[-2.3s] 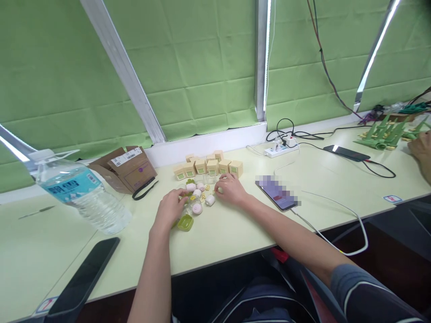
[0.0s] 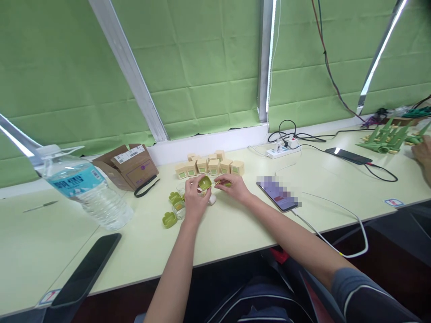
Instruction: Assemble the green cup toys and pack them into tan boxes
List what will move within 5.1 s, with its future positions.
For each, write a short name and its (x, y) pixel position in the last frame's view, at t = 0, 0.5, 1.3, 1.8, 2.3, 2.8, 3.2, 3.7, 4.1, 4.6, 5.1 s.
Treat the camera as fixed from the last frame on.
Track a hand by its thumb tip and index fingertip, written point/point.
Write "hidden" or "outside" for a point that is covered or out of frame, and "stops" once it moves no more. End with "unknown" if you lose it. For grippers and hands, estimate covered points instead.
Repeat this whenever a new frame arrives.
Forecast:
green cup lid: (205, 184) (207, 185) (211, 187) (211, 189) (211, 189) (212, 190) (211, 189) (214, 188) (214, 188) (217, 188) (218, 187)
left hand: (209, 187)/(206, 175) (211, 189)/(208, 176) (214, 193)/(215, 181) (215, 193)/(216, 181) (215, 193)/(216, 182) (217, 194)/(217, 182) (218, 194)/(217, 182) (217, 192)/(215, 180) (218, 192)/(216, 181) (219, 194)/(219, 183) (211, 185)/(214, 181)
right hand: (214, 186)/(214, 182) (216, 184)/(214, 182) (214, 187)/(212, 188) (216, 187)/(213, 189) (215, 188)/(214, 190) (216, 190)/(213, 191) (216, 190)/(213, 191) (218, 184)/(215, 183) (216, 187)/(213, 179) (216, 188)/(213, 186) (218, 183)/(213, 182)

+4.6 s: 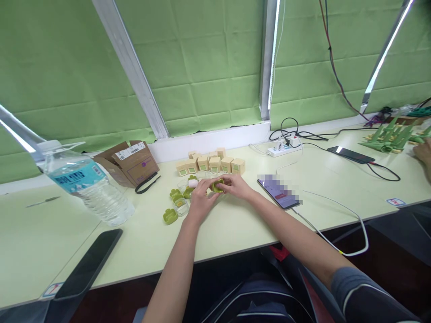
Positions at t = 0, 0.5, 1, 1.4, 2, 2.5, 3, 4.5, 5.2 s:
green cup lid: (217, 186) (219, 185) (219, 185) (219, 186) (217, 183) (217, 185) (207, 181) (210, 182) (211, 183)
white round toy: hidden (213, 198) (213, 198) (213, 198) (213, 198) (213, 197) (213, 196) (217, 179) (216, 180)
left hand: (219, 192)/(220, 180) (211, 183)/(214, 179) (213, 186)/(217, 185) (209, 186)/(213, 188) (210, 184)/(211, 186) (217, 192)/(219, 177) (209, 186)/(207, 172) (211, 188)/(211, 174) (213, 188)/(214, 175)
right hand: (216, 186)/(214, 184) (218, 180)/(213, 180) (218, 180)/(212, 180) (217, 182)/(212, 183) (219, 181)/(218, 186) (220, 182)/(218, 187) (215, 196)/(211, 190) (217, 184)/(216, 173) (216, 184)/(216, 176)

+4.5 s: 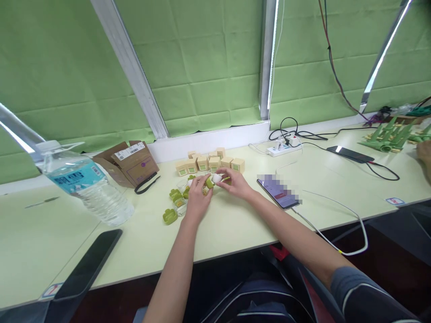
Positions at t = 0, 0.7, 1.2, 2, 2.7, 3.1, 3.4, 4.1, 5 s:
right hand: (217, 184)/(216, 173) (216, 184)/(216, 175) (215, 185)/(214, 178) (215, 184)/(214, 176) (215, 188)/(212, 178) (215, 188)/(210, 180) stops

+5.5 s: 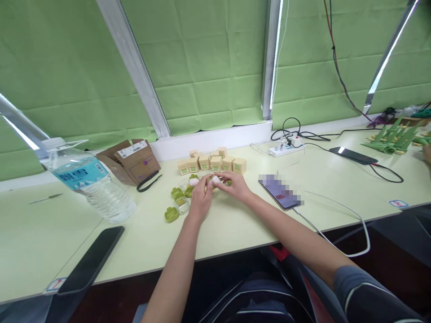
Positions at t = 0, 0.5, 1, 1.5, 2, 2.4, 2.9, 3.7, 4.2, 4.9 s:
right hand: (215, 184)/(212, 175) (215, 183)/(213, 176) (226, 173)/(220, 171) (221, 182)/(221, 178) (219, 189)/(221, 185) (220, 190)/(222, 180) (218, 188)/(217, 176) (219, 186)/(212, 175) stops

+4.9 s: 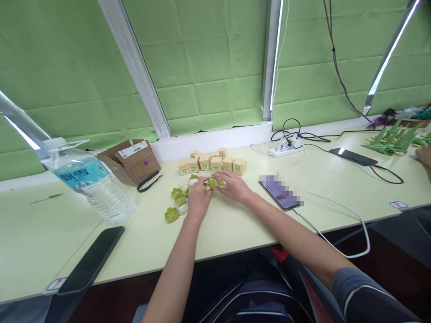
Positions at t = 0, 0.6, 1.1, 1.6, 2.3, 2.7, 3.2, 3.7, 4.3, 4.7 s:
green cup lid: (212, 183) (211, 185) (209, 185) (213, 181) (219, 180) (224, 181) (230, 181) (229, 181) (227, 183) (226, 184)
clear cup with yellow label: (220, 182) (220, 184) (219, 187) (220, 182) (225, 183) (227, 184) (230, 186) (231, 186) (229, 188) (227, 188)
assembled green cup toy: hidden hidden hidden hidden hidden (214, 180) (213, 183) (220, 190) (219, 190) (215, 189)
left hand: (210, 189)/(210, 180) (209, 192)/(209, 182) (208, 192)/(209, 182) (212, 183)/(212, 176) (215, 183)/(216, 179) (217, 185)/(216, 177) (215, 186)/(215, 177) (221, 192)/(224, 186) (218, 193)/(221, 188) (217, 186)/(219, 187)
right hand: (219, 186)/(211, 175) (218, 188)/(209, 178) (217, 189)/(208, 179) (218, 186)/(211, 174) (217, 185)/(214, 173) (217, 185)/(214, 172) (224, 188)/(220, 171) (226, 184)/(225, 178) (227, 179)/(222, 179) (226, 177)/(220, 174)

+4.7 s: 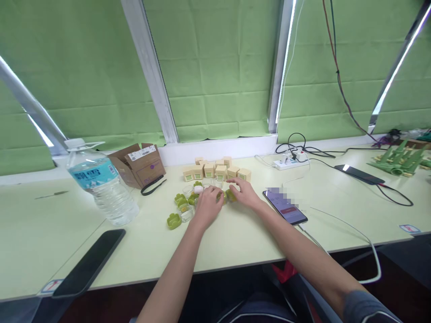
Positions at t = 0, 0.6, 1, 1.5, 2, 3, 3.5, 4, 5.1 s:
tan box with green label: (209, 170) (209, 170) (207, 172) (207, 167) (222, 184) (211, 185) (211, 185) (211, 186) (201, 182)
left hand: (222, 195)/(224, 195) (220, 196)/(223, 198) (217, 198)/(223, 197) (215, 198)/(221, 197) (210, 188)/(208, 176) (207, 187)/(204, 177) (208, 187)/(205, 178) (209, 187)/(206, 178) (197, 183)/(191, 174)
right hand: (231, 186)/(226, 183) (216, 171)/(213, 167) (207, 172)/(207, 168) (207, 169)/(207, 158) (223, 182)/(225, 172) (220, 173)/(221, 163) (223, 175)/(224, 166) (236, 180)/(235, 166) (223, 169)/(217, 162)

